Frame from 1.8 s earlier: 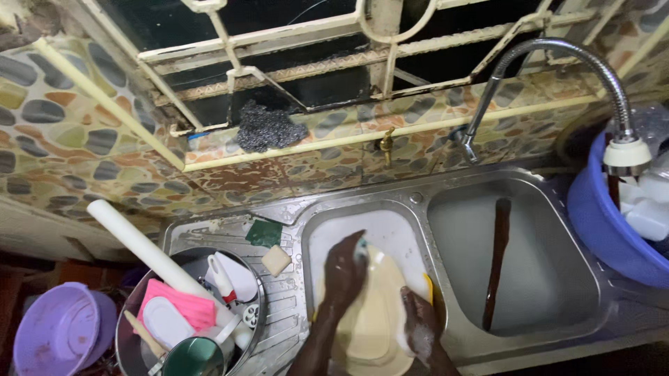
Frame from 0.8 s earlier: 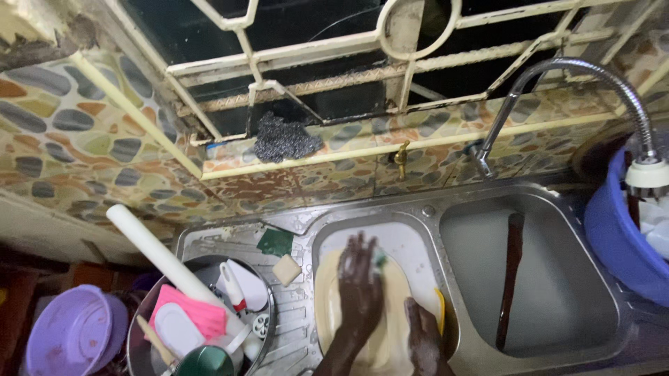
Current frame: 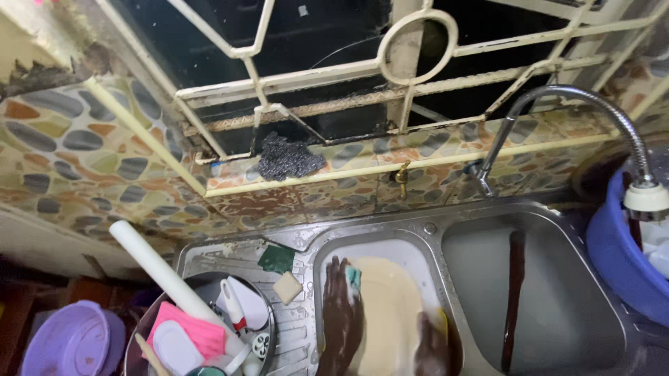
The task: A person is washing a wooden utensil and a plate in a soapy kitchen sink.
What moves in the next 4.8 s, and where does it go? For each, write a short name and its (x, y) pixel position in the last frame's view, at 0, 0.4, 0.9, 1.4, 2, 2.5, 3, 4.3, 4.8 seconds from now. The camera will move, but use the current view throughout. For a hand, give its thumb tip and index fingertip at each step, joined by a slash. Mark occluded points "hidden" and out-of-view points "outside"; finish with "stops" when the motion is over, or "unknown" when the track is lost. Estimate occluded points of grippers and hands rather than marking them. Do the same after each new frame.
cream oval plate with flower print: (380, 315) (373, 309) (381, 294) (351, 329) (358, 311) (401, 293) (346, 335) (395, 322) (383, 346)
teal dish sponge: (353, 277) (350, 278) (345, 280) hidden hidden (359, 302) (371, 296) (396, 361) (351, 283)
left hand: (355, 294)/(346, 267) (413, 359)/(419, 325) (345, 298)/(331, 268) (379, 293)/(376, 258) (393, 339)/(407, 303) (365, 333)/(345, 300) (372, 298)/(373, 263) (382, 357)/(370, 333) (350, 300)/(347, 273)
right hand: (427, 322)/(424, 319) (421, 332)/(427, 296) (425, 295)/(419, 302) (416, 347)/(395, 318) (410, 301)/(398, 317) (458, 301)/(442, 327) (397, 323)/(405, 348) (441, 342)/(450, 319) (429, 335)/(415, 339)

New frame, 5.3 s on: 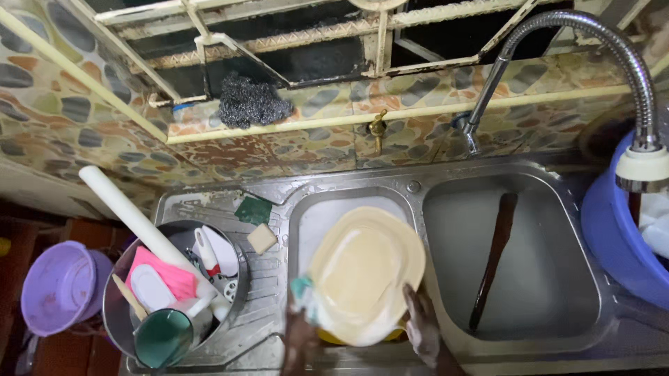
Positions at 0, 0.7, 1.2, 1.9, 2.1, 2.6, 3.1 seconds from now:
cream oval plate with flower print: (366, 275) (366, 268) (344, 292) (350, 274) (348, 289) (372, 274) (346, 280)
teal dish sponge: (302, 289) (367, 307) (308, 245) (387, 279) (368, 238) (317, 282) (364, 239)
left hand: (300, 313)/(303, 296) (370, 320)/(358, 290) (308, 260)/(307, 234) (380, 292)/(387, 256) (368, 252)/(372, 225) (319, 289)/(310, 263) (365, 249)/(360, 221)
right hand: (412, 302)/(405, 277) (426, 278)/(424, 266) (394, 295)/(388, 304) (405, 280)/(390, 280) (397, 286)/(380, 297) (434, 288)/(418, 300) (408, 285)/(397, 300)

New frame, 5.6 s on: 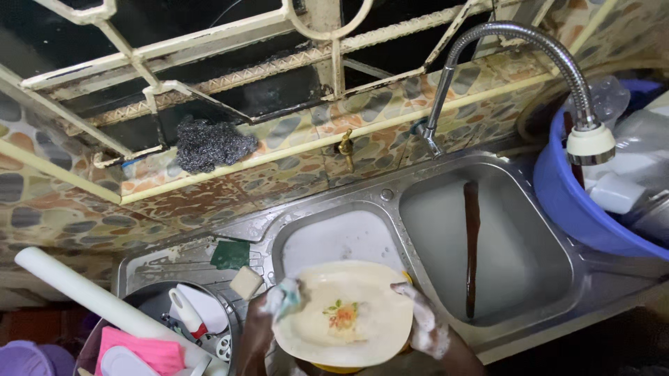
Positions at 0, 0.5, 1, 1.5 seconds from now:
cream oval plate with flower print: (343, 313) (352, 289) (365, 281) (335, 311)
teal dish sponge: (285, 298) (365, 309) (322, 275) (338, 253)
left hand: (279, 313)/(286, 300) (366, 320)/(365, 302) (308, 292)/(306, 271) (346, 269)/(353, 272)
right hand: (392, 290)/(380, 294) (397, 313)/(398, 270) (419, 276)/(407, 279) (383, 297)/(380, 293)

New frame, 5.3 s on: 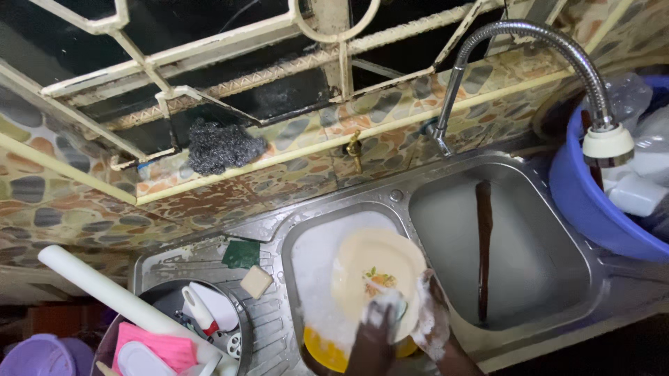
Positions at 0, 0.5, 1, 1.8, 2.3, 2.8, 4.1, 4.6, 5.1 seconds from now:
cream oval plate with flower print: (378, 282) (349, 286) (347, 281) (382, 287) (377, 292) (337, 299) (365, 330) (348, 318) (352, 326)
teal dish sponge: (393, 305) (286, 273) (398, 311) (230, 292) stops
left hand: (397, 340)/(400, 308) (303, 273)/(290, 265) (402, 336)/(395, 309) (310, 271)/(305, 255) (309, 270)/(333, 253) (313, 294)/(315, 281) (322, 293)/(313, 268) (349, 306)/(309, 283) (317, 273)/(316, 272)
right hand: (433, 276)/(419, 275) (423, 280)/(406, 267) (407, 334)/(406, 308) (429, 274)/(418, 283) (408, 279)/(400, 289) (350, 315)/(349, 306) (370, 302)/(381, 296) (374, 305)/(382, 291) (369, 300)/(374, 289)

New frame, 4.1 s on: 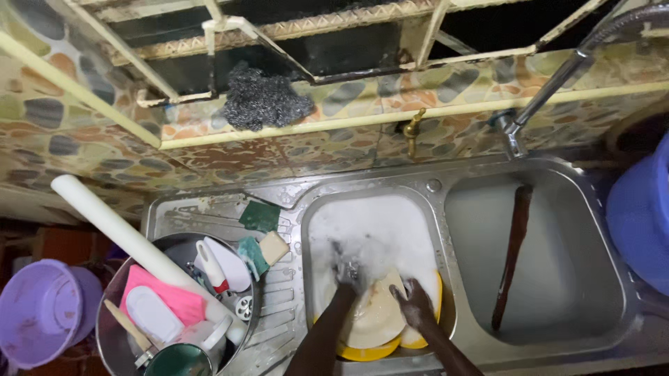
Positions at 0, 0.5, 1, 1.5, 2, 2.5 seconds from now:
cream oval plate with flower print: (376, 311) (361, 296) (364, 305) (362, 273) (384, 292) (382, 282)
teal dish sponge: (251, 255) (251, 255) (251, 255) (251, 255) (251, 255) (264, 246)
left hand: (338, 266)/(333, 240) (364, 284)/(329, 255) (337, 246)/(336, 244) (344, 274)/(347, 265) (290, 254)/(271, 240) (266, 256)/(258, 243)
right hand: (387, 285)/(398, 280) (388, 287)/(398, 275) (387, 284)/(392, 272) (405, 293)/(383, 280) (407, 300)/(399, 286) (403, 306)/(397, 301)

